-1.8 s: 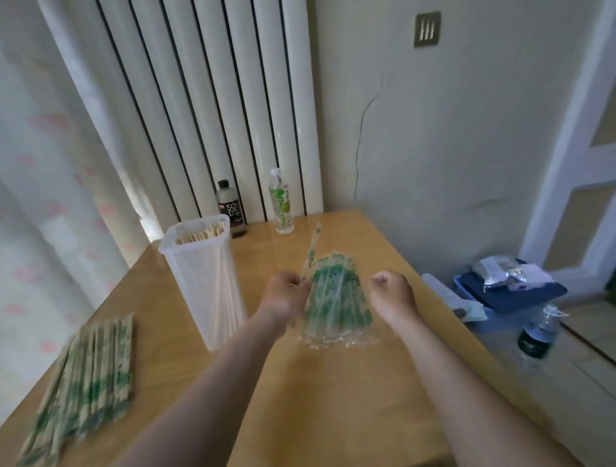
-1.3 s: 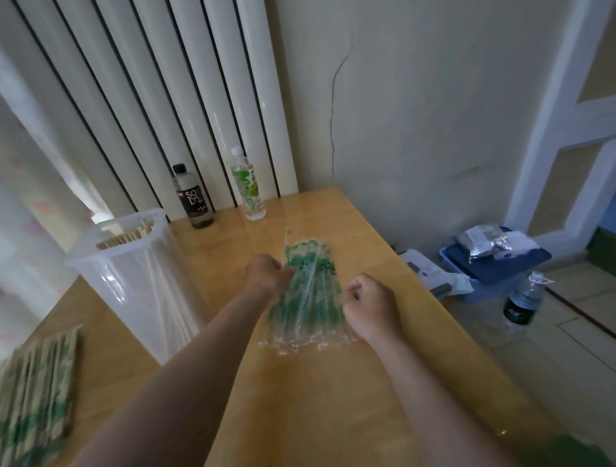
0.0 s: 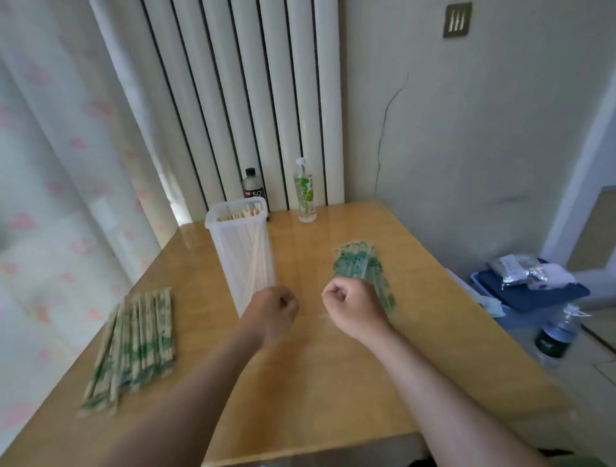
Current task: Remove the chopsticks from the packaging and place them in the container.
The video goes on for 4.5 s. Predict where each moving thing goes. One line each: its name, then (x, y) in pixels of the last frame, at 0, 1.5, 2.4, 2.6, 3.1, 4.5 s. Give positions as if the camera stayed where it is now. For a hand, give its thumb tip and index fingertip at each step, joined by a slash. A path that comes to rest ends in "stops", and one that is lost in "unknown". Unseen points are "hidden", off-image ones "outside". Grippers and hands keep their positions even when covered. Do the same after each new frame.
pair of wooden chopsticks: (168, 330) (174, 322) (202, 325) (226, 305) (260, 297) (273, 294)
clear green-printed chopstick wrapper: (168, 335) (176, 326) (205, 326) (229, 304) (256, 300) (234, 311)
left hand: (292, 300)/(294, 309) (137, 358)/(140, 347) (156, 345)/(150, 321) (188, 316)/(190, 318) (237, 309)/(236, 319) (246, 307)/(250, 301)
right hand: (330, 297)/(327, 309) (173, 338)/(174, 348) (199, 330)/(202, 325) (259, 295)/(240, 294) (258, 289)/(243, 298) (296, 273)/(278, 281)

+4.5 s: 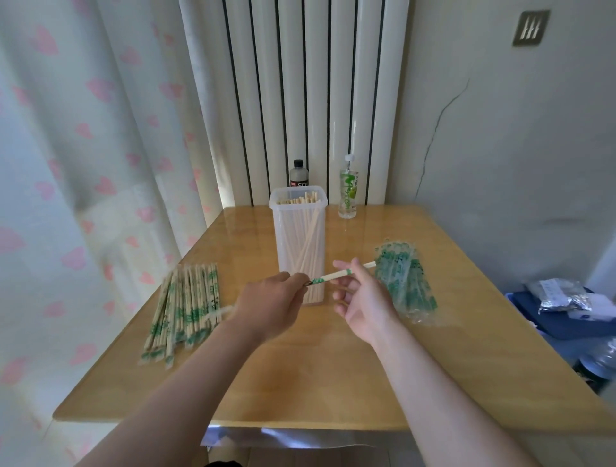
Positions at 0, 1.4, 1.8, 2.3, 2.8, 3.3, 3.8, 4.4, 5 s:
pair of wooden chopsticks: (321, 280) (325, 188) hidden hidden hidden hidden hidden hidden hidden
clear green-printed chopstick wrapper: (284, 291) (236, 208) (235, 222) (292, 226) (373, 252) (393, 251) hidden hidden hidden
left hand: (303, 286)/(303, 282) (233, 208)/(246, 216) (233, 220)/(245, 226) (287, 228)/(298, 234) (365, 259)/(370, 264) (388, 255)/(392, 261) (390, 259)/(393, 266) (350, 283)/(354, 291) (288, 300)/(291, 306)
right hand: (349, 262)/(330, 267) (348, 150)/(339, 174) (307, 184)/(309, 195) (332, 189)/(330, 209) (418, 215)/(412, 232) (447, 291)/(451, 299) (443, 291)/(445, 299) (444, 294)/(443, 300) (356, 286)/(350, 294)

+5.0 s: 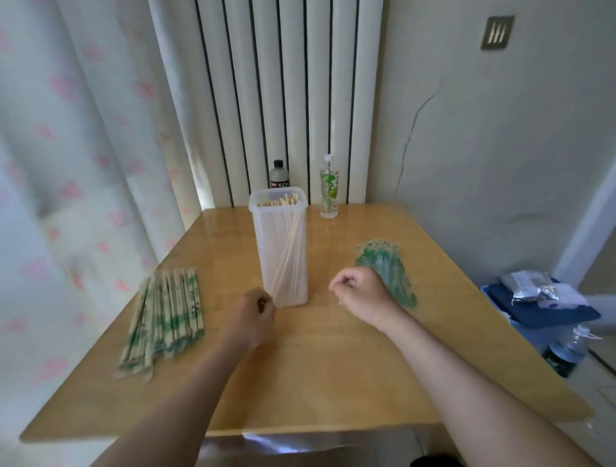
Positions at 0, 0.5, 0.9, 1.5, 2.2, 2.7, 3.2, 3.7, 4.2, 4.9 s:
pair of wooden chopsticks: (197, 302) (197, 302) (197, 302) (197, 302) (203, 300) (202, 303) (215, 295) (231, 283) (250, 273) (252, 280)
clear green-printed chopstick wrapper: (198, 307) (198, 307) (198, 307) (198, 307) (204, 302) (204, 305) (216, 297) (234, 286) (247, 269) (222, 266)
left hand: (269, 305)/(272, 310) (170, 332)/(168, 323) (179, 330)/(178, 324) (175, 332)/(177, 325) (175, 332)/(178, 324) (176, 331)/(178, 324) (173, 329)/(174, 324) (207, 267)/(207, 267) (242, 263)/(240, 262) (198, 251)/(192, 250)
right hand: (336, 287)/(331, 296) (215, 310)/(207, 319) (192, 318)/(206, 328) (191, 327)/(200, 338) (209, 313)/(204, 322) (212, 311)/(196, 316) (226, 312)/(216, 309) (259, 320)/(252, 310) (256, 294)/(254, 296) (293, 307)/(291, 311)

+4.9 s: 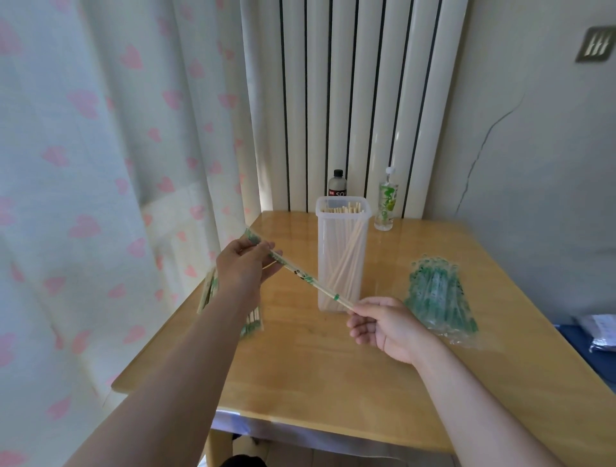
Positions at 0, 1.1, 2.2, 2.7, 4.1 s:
pair of wooden chopsticks: (310, 280) (349, 246) (382, 178) hidden hidden
clear green-printed chopstick wrapper: (285, 264) (259, 216) (276, 247) (278, 261) (463, 286)
left hand: (269, 247)/(265, 245) (246, 189)/(250, 182) (281, 223)/(284, 225) (290, 237)/(293, 239) (426, 273)/(439, 278)
right hand: (350, 311)/(346, 315) (404, 228)/(399, 234) (432, 142)/(420, 153) (351, 198)/(355, 205) (505, 249)/(493, 256)

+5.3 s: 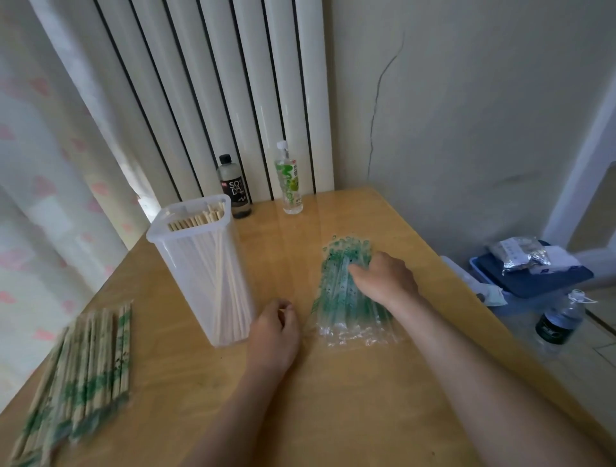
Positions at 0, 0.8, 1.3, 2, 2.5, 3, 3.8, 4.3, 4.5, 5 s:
pair of wooden chopsticks: (125, 351) (125, 351) (125, 351) (125, 351) (127, 347) (141, 329) (212, 292) (241, 278) (250, 269) (264, 266)
clear green-printed chopstick wrapper: (125, 356) (125, 356) (125, 356) (125, 356) (128, 351) (134, 333) (205, 301) (219, 297) (213, 298) (178, 302)
left hand: (286, 304)/(293, 307) (277, 322)/(278, 333) (76, 419)/(80, 411) (68, 417)/(84, 396) (65, 418)/(84, 397) (56, 415)/(66, 372) (181, 303)/(187, 329) (195, 303)/(198, 329) (186, 307)/(191, 330) (145, 310)/(146, 335)
right hand: (352, 261)/(371, 274) (324, 281)/(319, 294) (143, 367)/(137, 379) (59, 420)/(99, 413) (124, 383)/(121, 379) (107, 353)/(97, 342) (185, 295)/(181, 305) (221, 281)/(217, 282) (236, 269)/(231, 272) (300, 247)/(289, 253)

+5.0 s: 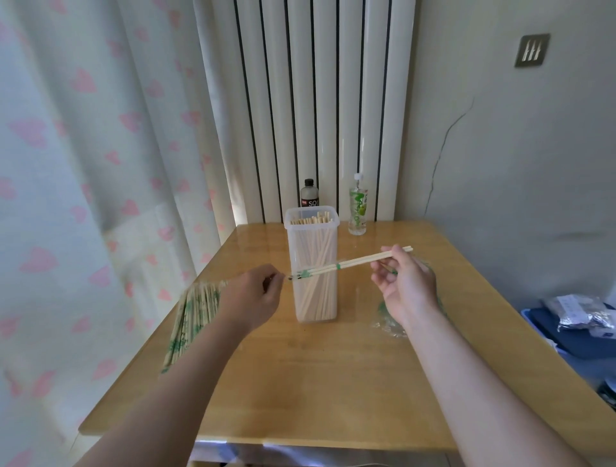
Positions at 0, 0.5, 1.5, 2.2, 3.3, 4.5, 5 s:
pair of wooden chopsticks: (351, 263) (350, 257) (350, 167) (355, 172) hidden hidden hidden
clear green-printed chopstick wrapper: (287, 278) (265, 239) (247, 245) (252, 243) (317, 238) (399, 284) hidden
left hand: (278, 273)/(280, 289) (259, 236)/(260, 256) (233, 241)/(241, 252) (240, 240)/(249, 250) (309, 236)/(315, 249) (400, 277)/(403, 280) (395, 282)/(398, 283)
right hand: (389, 249)/(380, 252) (391, 237)/(380, 241) (376, 127)/(372, 127) (373, 132)/(370, 126) (348, 204)/(345, 218) (458, 308)/(459, 312) (460, 306)/(456, 308)

